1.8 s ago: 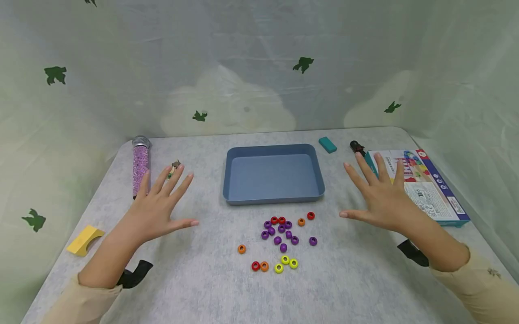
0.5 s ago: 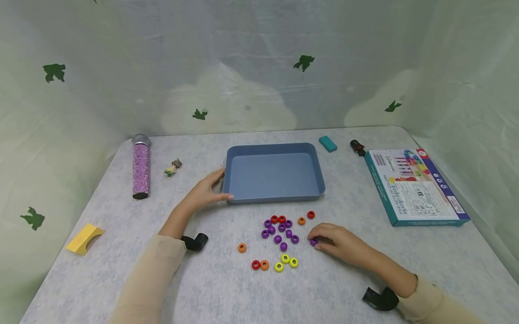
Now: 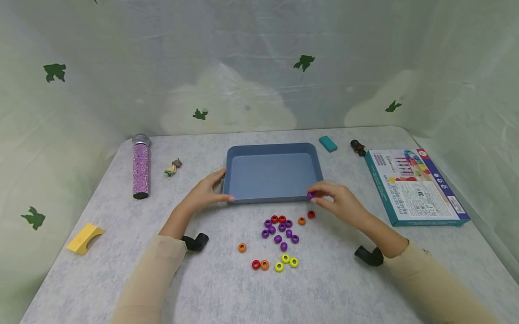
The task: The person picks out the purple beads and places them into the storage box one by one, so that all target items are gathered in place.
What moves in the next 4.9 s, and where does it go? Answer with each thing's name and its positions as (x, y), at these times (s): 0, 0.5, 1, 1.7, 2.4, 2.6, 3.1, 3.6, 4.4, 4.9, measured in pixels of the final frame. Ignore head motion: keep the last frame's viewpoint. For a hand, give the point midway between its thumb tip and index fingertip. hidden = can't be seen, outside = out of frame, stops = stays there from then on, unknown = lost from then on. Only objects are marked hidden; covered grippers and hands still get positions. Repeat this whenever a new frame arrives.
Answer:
purple bead: (310, 195) (290, 172) stops
purple bead: (289, 224) (289, 224) (289, 224) (288, 224) (289, 195) (290, 179) (290, 182) stops
purple bead: (282, 228) (282, 228) (282, 228) (282, 228) (282, 228) (282, 228) (282, 228) (282, 228) (280, 229) (285, 185)
right hand: (302, 197) (282, 173) (279, 175) (281, 220) (282, 197) (283, 181) (282, 183) (278, 196) (271, 230) (278, 186)

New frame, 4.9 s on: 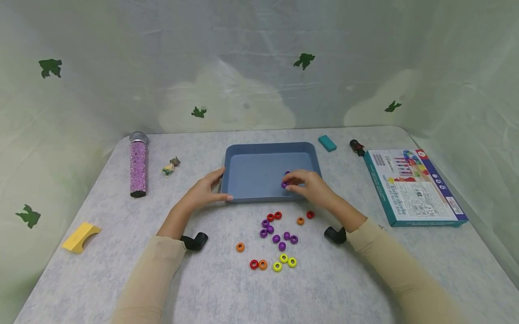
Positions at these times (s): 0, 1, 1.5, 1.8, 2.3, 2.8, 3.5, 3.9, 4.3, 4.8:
purple bead: (294, 239) (294, 239) (294, 239) (293, 241) (291, 190) (291, 174) (293, 176) stops
purple bead: (286, 236) (286, 236) (286, 236) (286, 236) (286, 236) (286, 236) (286, 236) (286, 236) (286, 238) (291, 191)
right hand: (277, 186) (279, 185) (284, 237) (285, 242) (284, 193) (282, 176) (279, 188) (279, 235) (277, 239) (283, 192)

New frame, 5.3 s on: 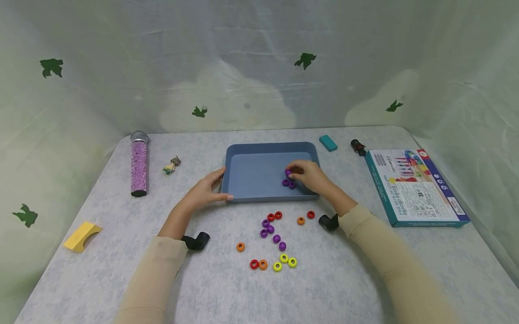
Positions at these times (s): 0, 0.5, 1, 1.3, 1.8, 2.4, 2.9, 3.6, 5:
purple bead: (282, 246) (282, 246) (282, 246) (282, 246) (282, 230) (290, 179) (291, 180) stops
purple bead: (277, 238) (277, 238) (277, 238) (277, 238) (277, 238) (277, 238) (277, 238) (276, 239) (275, 180)
right hand: (279, 173) (279, 176) (275, 221) (274, 245) (273, 229) (283, 180) (281, 182) (266, 237) (265, 180)

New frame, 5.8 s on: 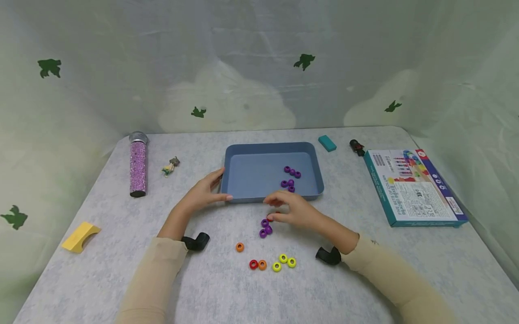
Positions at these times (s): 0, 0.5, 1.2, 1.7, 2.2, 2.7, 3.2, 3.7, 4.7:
purple bead: (268, 230) (268, 232) (276, 178) (277, 180) (280, 190) stops
purple bead: (263, 234) (263, 234) (263, 234) (263, 234) (263, 234) (263, 234) (263, 220) (271, 177) (272, 181)
right hand: (259, 210) (258, 234) (266, 179) (266, 179) (259, 188) (255, 232) (255, 220) (262, 177) (247, 207)

